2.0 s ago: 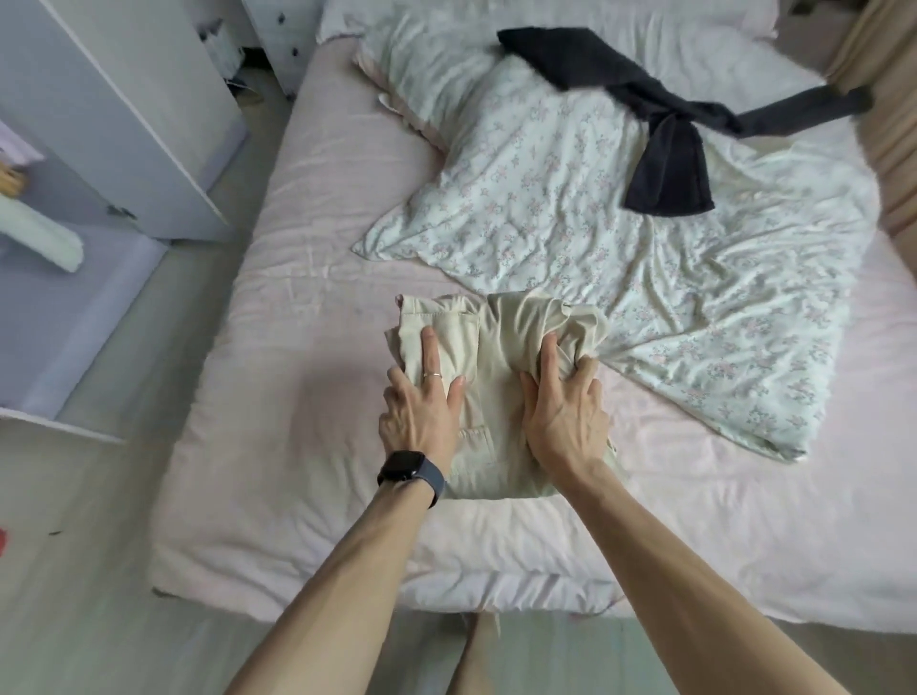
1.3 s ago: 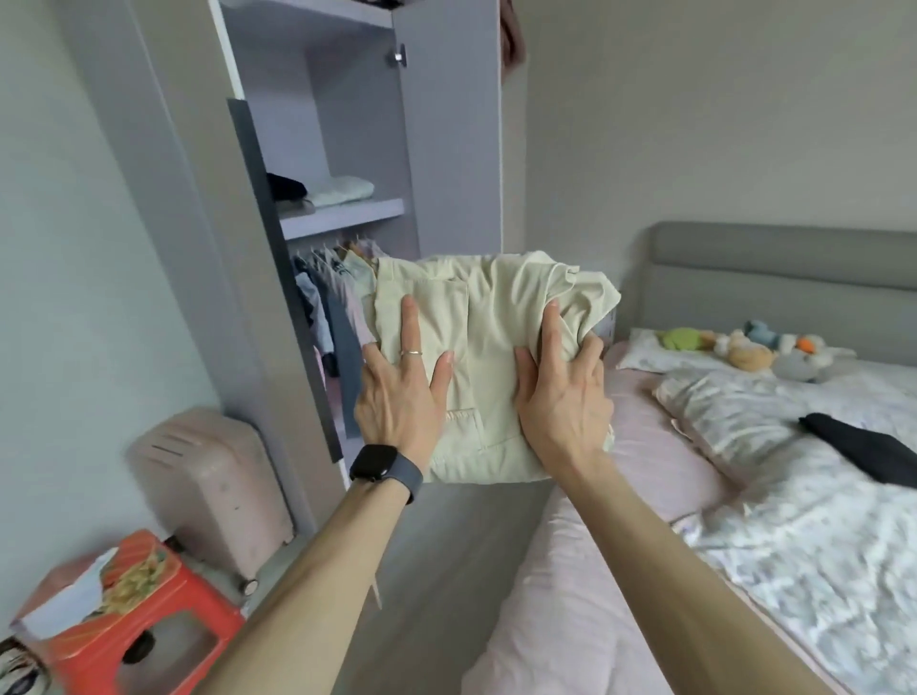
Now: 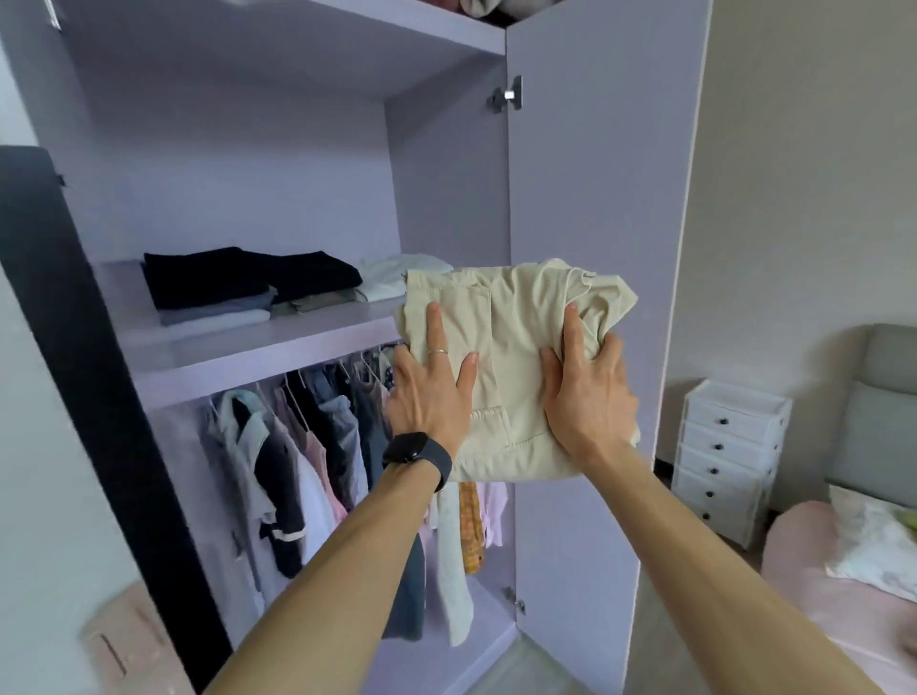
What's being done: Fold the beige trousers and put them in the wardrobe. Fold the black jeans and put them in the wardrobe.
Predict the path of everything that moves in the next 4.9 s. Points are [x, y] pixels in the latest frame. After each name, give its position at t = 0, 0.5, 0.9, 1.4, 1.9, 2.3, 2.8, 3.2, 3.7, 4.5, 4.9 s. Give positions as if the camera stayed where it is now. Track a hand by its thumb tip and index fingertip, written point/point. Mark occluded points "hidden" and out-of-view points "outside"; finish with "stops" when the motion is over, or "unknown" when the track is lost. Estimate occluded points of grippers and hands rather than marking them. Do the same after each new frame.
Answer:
beige trousers: [512, 373] [412, 280] [319, 231] [311, 191] [300, 255] [296, 264] [307, 250] [307, 250] [307, 250] hidden hidden
left hand: [470, 351]/[427, 304] [378, 272]/[342, 239] [286, 220]/[249, 189] [286, 182]/[254, 157] [274, 251]/[242, 243] [281, 255]/[267, 248] [283, 234]/[272, 223] [298, 285]/[284, 265] [335, 447]/[294, 441] unknown
right hand: [550, 348]/[574, 305] [434, 268]/[448, 236] [336, 218]/[346, 192] [328, 178]/[334, 157] [308, 250]/[315, 247] [292, 260]/[288, 250] [309, 241]/[304, 232] [336, 277]/[327, 264] [353, 410]/[331, 407] outside unknown

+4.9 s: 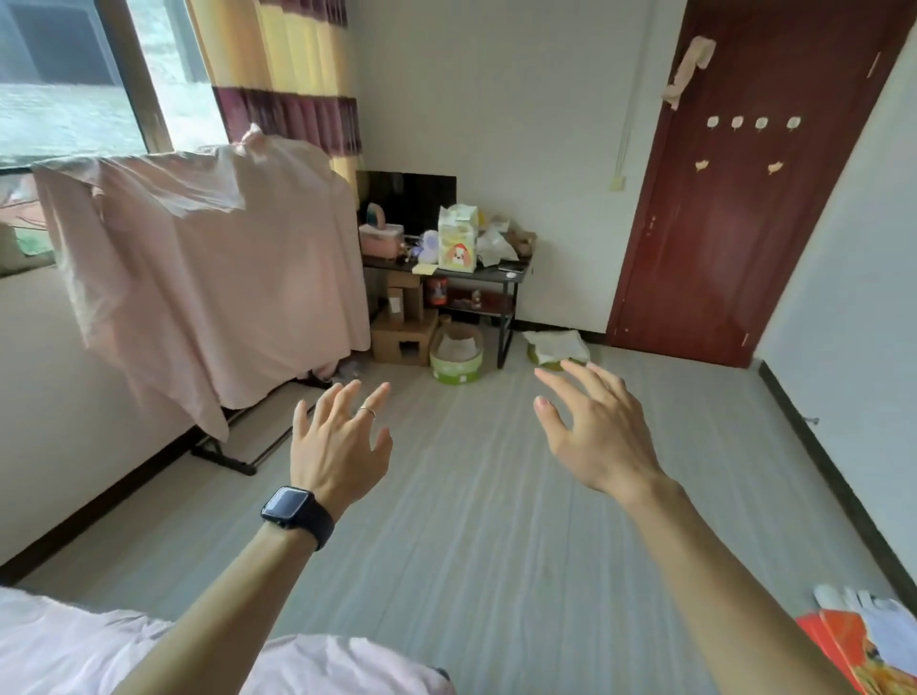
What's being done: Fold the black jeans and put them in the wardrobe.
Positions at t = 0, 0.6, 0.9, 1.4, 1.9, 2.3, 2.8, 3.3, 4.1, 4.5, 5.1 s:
left hand: [386, 429]/[378, 381] [284, 350]/[264, 323] [196, 365]/[166, 345] outside outside outside outside outside outside outside outside
right hand: [542, 397]/[539, 368] [382, 299]/[372, 284] [280, 303]/[263, 290] [91, 353]/[62, 349] outside outside outside outside outside outside outside

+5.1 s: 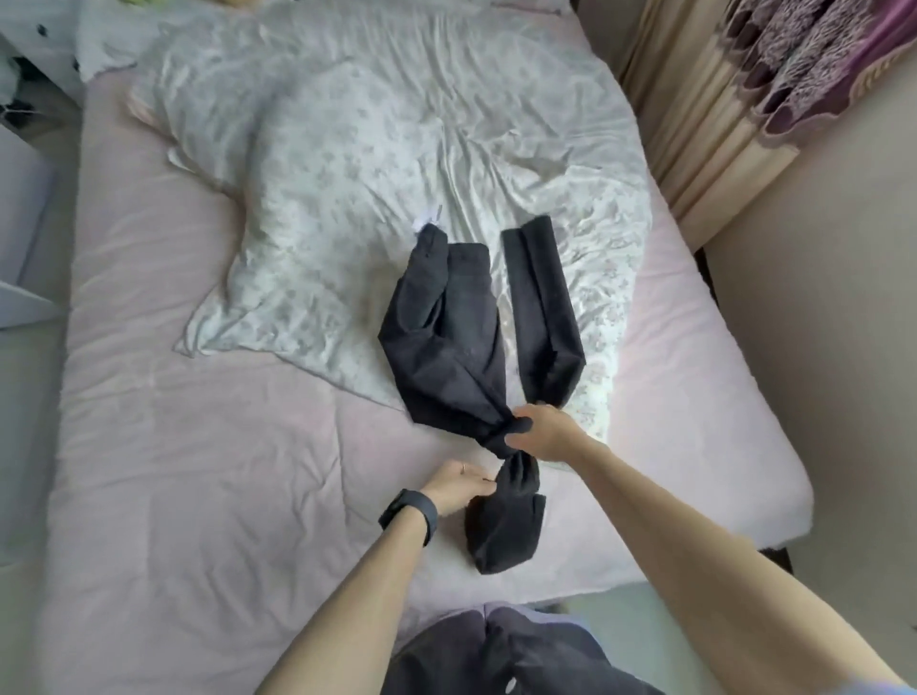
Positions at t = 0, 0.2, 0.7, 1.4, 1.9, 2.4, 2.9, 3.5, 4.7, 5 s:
black jeans: [484, 408] [474, 397] [469, 384] [462, 328] hidden hidden hidden hidden [410, 348] [424, 366]
left hand: [494, 485]/[488, 478] [446, 421]/[433, 411] [391, 288]/[350, 276] [286, 186]/[294, 189] unknown
right hand: [506, 437]/[515, 411] [504, 425]/[509, 405] [472, 302]/[500, 294] [535, 206]/[525, 225] unknown

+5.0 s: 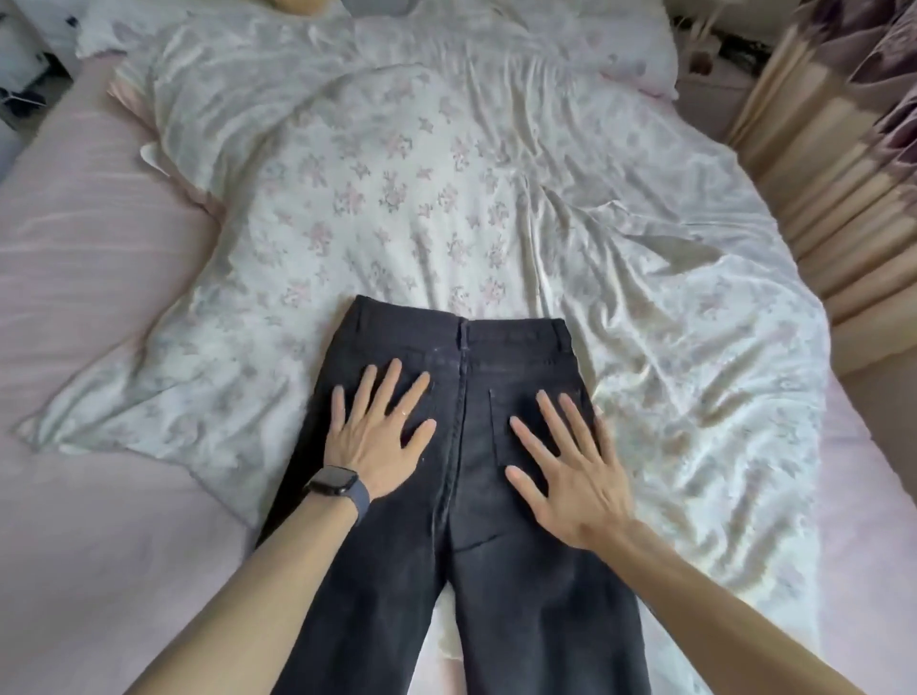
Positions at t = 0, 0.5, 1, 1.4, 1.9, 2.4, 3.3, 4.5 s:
black jeans: [456, 552] [442, 565] [446, 620] [361, 651] [344, 587] [340, 626] [338, 639] outside
left hand: [428, 419]/[421, 371] [638, 675]/[559, 616] outside outside/[298, 688] [213, 689]/[227, 666] [248, 644]/[244, 637] outside/[293, 633] outside
right hand: [517, 464]/[522, 412] [570, 444]/[586, 408] [599, 421]/[582, 376] [392, 391]/[402, 330] [315, 407]/[340, 361] [258, 528]/[310, 542] outside/[403, 688] outside

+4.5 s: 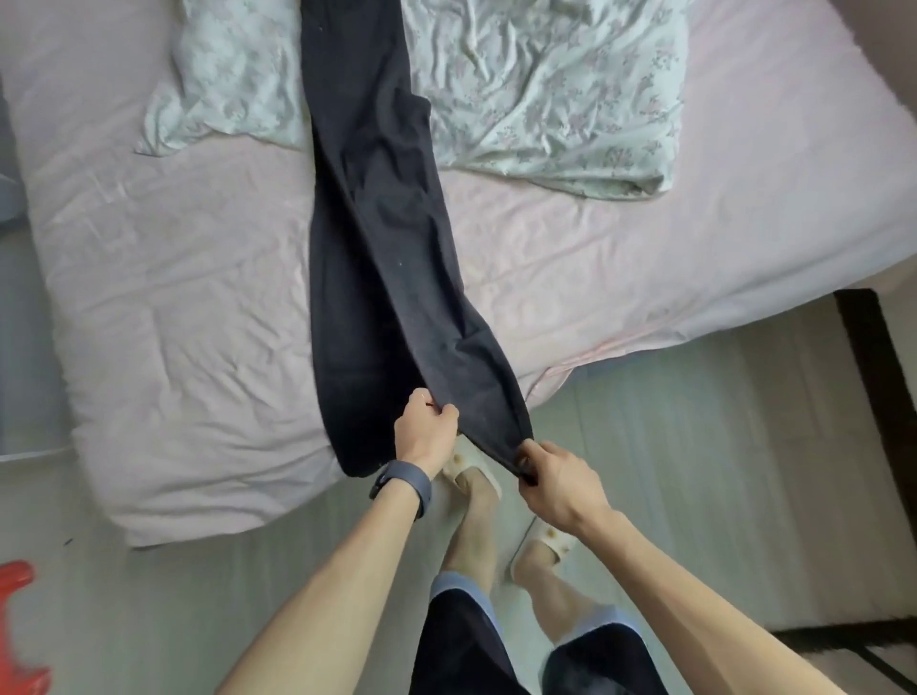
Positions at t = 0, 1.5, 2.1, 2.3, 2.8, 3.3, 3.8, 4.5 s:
black jeans: [394, 222] [349, 233] [353, 273] [346, 302] [319, 371] [260, 552] outside [166, 496]
left hand: [445, 407]/[444, 410] [322, 386]/[308, 394] [353, 506]/[343, 493] [348, 552]/[338, 533] [303, 617]/[299, 658] outside outside [166, 563]/[144, 535]
right hand: [527, 478]/[522, 463] [402, 375]/[430, 375] [422, 499]/[418, 488] [423, 542]/[425, 520] [427, 605]/[432, 612] outside outside [356, 530]/[383, 484]

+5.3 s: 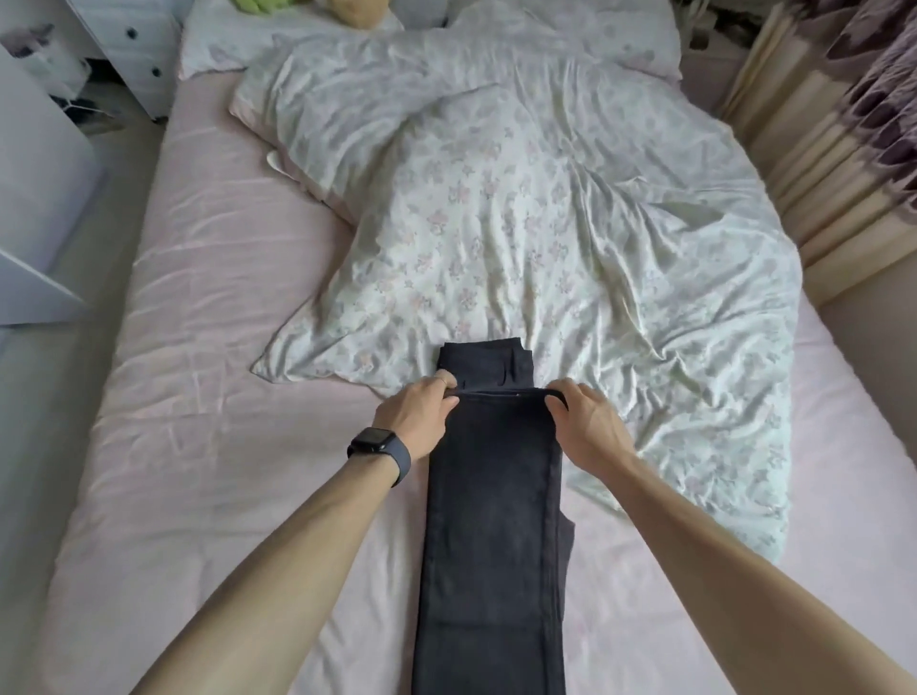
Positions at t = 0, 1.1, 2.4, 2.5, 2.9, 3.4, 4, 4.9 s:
black jeans: [491, 523] [485, 486] [485, 486] [485, 486] [485, 486] [487, 494] outside [487, 594]
left hand: [452, 392]/[452, 385] [477, 437]/[480, 398] [457, 565]/[457, 521] [460, 583]/[455, 536] [444, 690]/[461, 631] [440, 679]/[454, 636] outside [431, 513]/[432, 507]
right hand: [554, 394]/[551, 388] [488, 431]/[496, 395] [522, 573]/[537, 532] [524, 593]/[546, 551] outside/[516, 644] [547, 693]/[521, 642] outside [537, 526]/[534, 527]

